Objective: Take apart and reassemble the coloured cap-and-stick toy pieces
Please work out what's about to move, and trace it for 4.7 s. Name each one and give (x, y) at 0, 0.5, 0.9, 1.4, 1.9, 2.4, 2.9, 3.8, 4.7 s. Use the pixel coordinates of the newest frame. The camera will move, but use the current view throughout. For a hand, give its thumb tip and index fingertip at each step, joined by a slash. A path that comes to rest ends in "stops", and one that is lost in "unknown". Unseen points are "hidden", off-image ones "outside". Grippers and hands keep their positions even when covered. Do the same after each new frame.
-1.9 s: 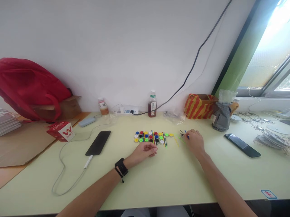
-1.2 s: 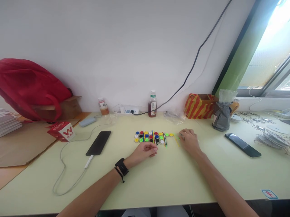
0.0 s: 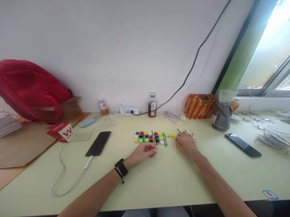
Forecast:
yellow cap: (171, 136) (171, 136) (171, 136) (173, 137) (167, 155) (156, 156) (157, 151) stops
yellow stick: (176, 142) (179, 136) (176, 136) (177, 138) (170, 151) (162, 147) (163, 145) (161, 148) (160, 151)
left hand: (159, 150)/(158, 152) (159, 150)/(158, 152) (158, 150)/(157, 152) (159, 150)/(158, 152) (162, 159)/(161, 153) (161, 160)/(158, 158) (161, 159)/(161, 150) (159, 154)/(161, 149) (160, 154)/(161, 152)
right hand: (178, 141)/(177, 143) (179, 136)/(178, 136) (181, 138)/(177, 138) (181, 140)/(178, 141) (175, 151)/(177, 153) (165, 149)/(164, 155) (165, 148)/(164, 148) (162, 148)/(160, 149) (164, 149)/(162, 146)

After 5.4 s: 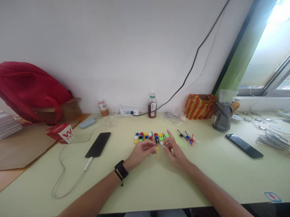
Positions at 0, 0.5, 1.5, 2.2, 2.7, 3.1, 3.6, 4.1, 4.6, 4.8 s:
yellow cap: (157, 148) (157, 148) (179, 134) hidden hidden hidden hidden (184, 138) stops
yellow stick: (158, 152) (158, 149) (181, 136) hidden hidden hidden hidden (183, 138) stops
green cap: (167, 136) (167, 136) (167, 136) (167, 136) (167, 136) (167, 136) (172, 139) (171, 154) (156, 157) (155, 154)
green stick: hidden hidden hidden hidden (178, 141) (172, 137) (176, 139) (174, 150) (161, 149) (161, 145)
left hand: (157, 149)/(157, 146) (158, 149)/(157, 146) (159, 150)/(159, 151) (160, 153)/(159, 154) (160, 154)/(160, 154) (160, 154)/(160, 154) (160, 153)/(159, 154) (161, 160)/(162, 154) (162, 162)/(158, 158) (161, 160)/(157, 155)
right hand: (165, 147)/(162, 137) (161, 150)/(162, 148) (180, 137)/(181, 139) (182, 141)/(180, 143) (178, 141)/(176, 139) (176, 141)/(171, 139) (180, 142)/(179, 143) (179, 150)/(182, 151) (166, 150)/(163, 152) (164, 145)/(164, 149)

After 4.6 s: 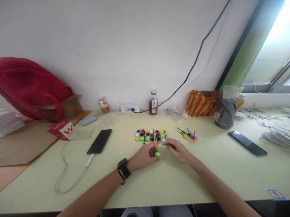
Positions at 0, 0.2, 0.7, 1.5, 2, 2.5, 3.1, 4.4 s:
green cap: (157, 154) (156, 151) (157, 146) (155, 142) (154, 143) (154, 144) stops
green stick: (162, 146) (163, 142) (164, 149) (151, 143) (156, 144) (157, 144) (158, 145) (156, 140)
left hand: (163, 160)/(159, 155) (162, 157)/(158, 152) (160, 159)/(159, 146) (157, 146)/(157, 142) (155, 146)/(156, 142) (156, 147)/(156, 143) (157, 149)/(157, 146) (155, 146)/(154, 143)
right hand: (167, 148)/(165, 150) (166, 143)/(165, 146) (168, 140)/(168, 144) (160, 143)/(157, 144) (160, 145)/(157, 146) (160, 145)/(160, 148) (161, 143)/(160, 144) (160, 146)/(157, 139)

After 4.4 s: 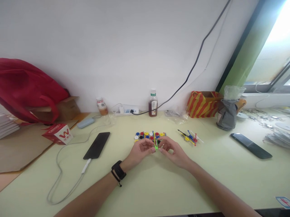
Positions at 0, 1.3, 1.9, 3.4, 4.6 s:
green cap: (156, 148) (155, 148) (154, 148) (156, 149) (178, 139)
green stick: (156, 144) (156, 151) (155, 146) (156, 147) (180, 142)
left hand: (155, 150)/(154, 146) (154, 147)/(153, 146) (154, 147)/(153, 146) (156, 148)/(155, 148) (153, 142)/(157, 149)
right hand: (160, 150)/(158, 142) (159, 152)/(156, 144) (160, 150)/(165, 158) (159, 152)/(157, 152) (187, 133)/(189, 131)

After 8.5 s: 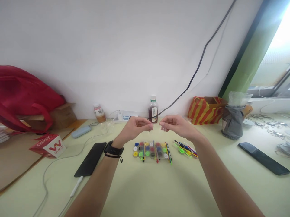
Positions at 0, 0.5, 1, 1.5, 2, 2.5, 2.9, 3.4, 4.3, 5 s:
black cap-and-stick toy: (182, 145) (182, 145) (182, 145) (182, 145) hidden hidden hidden (182, 145) (174, 122) (156, 135)
clear plastic bag: (153, 140) (153, 128) (155, 131) (154, 133) (157, 137) (157, 146) (156, 142) (154, 137) (153, 136) (156, 137)
left hand: (154, 127)/(154, 127) (146, 118)/(143, 120) (147, 139)/(148, 137) (150, 133)/(151, 133) (155, 136)/(162, 132) (157, 153)/(167, 140) (157, 152)/(164, 138) (149, 143)/(150, 133) (148, 139)/(154, 133) (152, 137)/(160, 133)
right hand: (160, 125)/(161, 128) (161, 130)/(158, 120) (164, 129)/(164, 126) (161, 134)/(160, 132) (168, 160)/(149, 139) (177, 173)/(152, 154) (172, 146)/(162, 146) (178, 143)/(176, 142) (181, 121)/(180, 122) (168, 122)/(166, 122)

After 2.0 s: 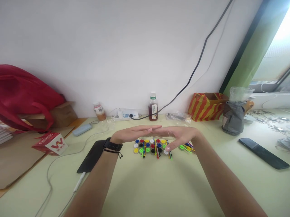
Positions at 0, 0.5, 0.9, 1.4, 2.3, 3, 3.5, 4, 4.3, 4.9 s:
green cap: (182, 147) (182, 147) (182, 147) (182, 147) (182, 147) (182, 147) (182, 147) (183, 138) (182, 134) (169, 117)
green stick: (185, 149) (185, 149) (185, 149) (185, 149) (185, 149) (185, 149) (185, 149) (186, 142) (182, 134) (169, 117)
black cap-and-stick toy: hidden hidden hidden (182, 141) (173, 118) (156, 132) (152, 134) stops
blue cap-and-stick toy: (187, 144) (187, 144) (187, 144) (187, 144) (187, 144) (187, 144) (187, 143) (185, 138) (185, 137) (169, 121)
clear plastic bag: (156, 134) (157, 142) (156, 139) (154, 134) stops
left hand: (154, 132)/(161, 129) (156, 149)/(167, 137) (157, 148)/(164, 135) (149, 140)/(150, 130) (148, 135)/(153, 129) (151, 134)/(160, 130) (152, 135)/(158, 134) (150, 135)/(157, 133) (150, 134)/(157, 130) (151, 134)/(160, 129)
right hand: (167, 155)/(148, 136) (176, 168)/(152, 150) (171, 142)/(161, 143) (178, 140)/(176, 138) (181, 118)/(180, 118) (167, 118)/(166, 119) (179, 147)/(178, 142) (182, 136)/(182, 135) (184, 131)/(184, 131) (176, 114)/(175, 113)

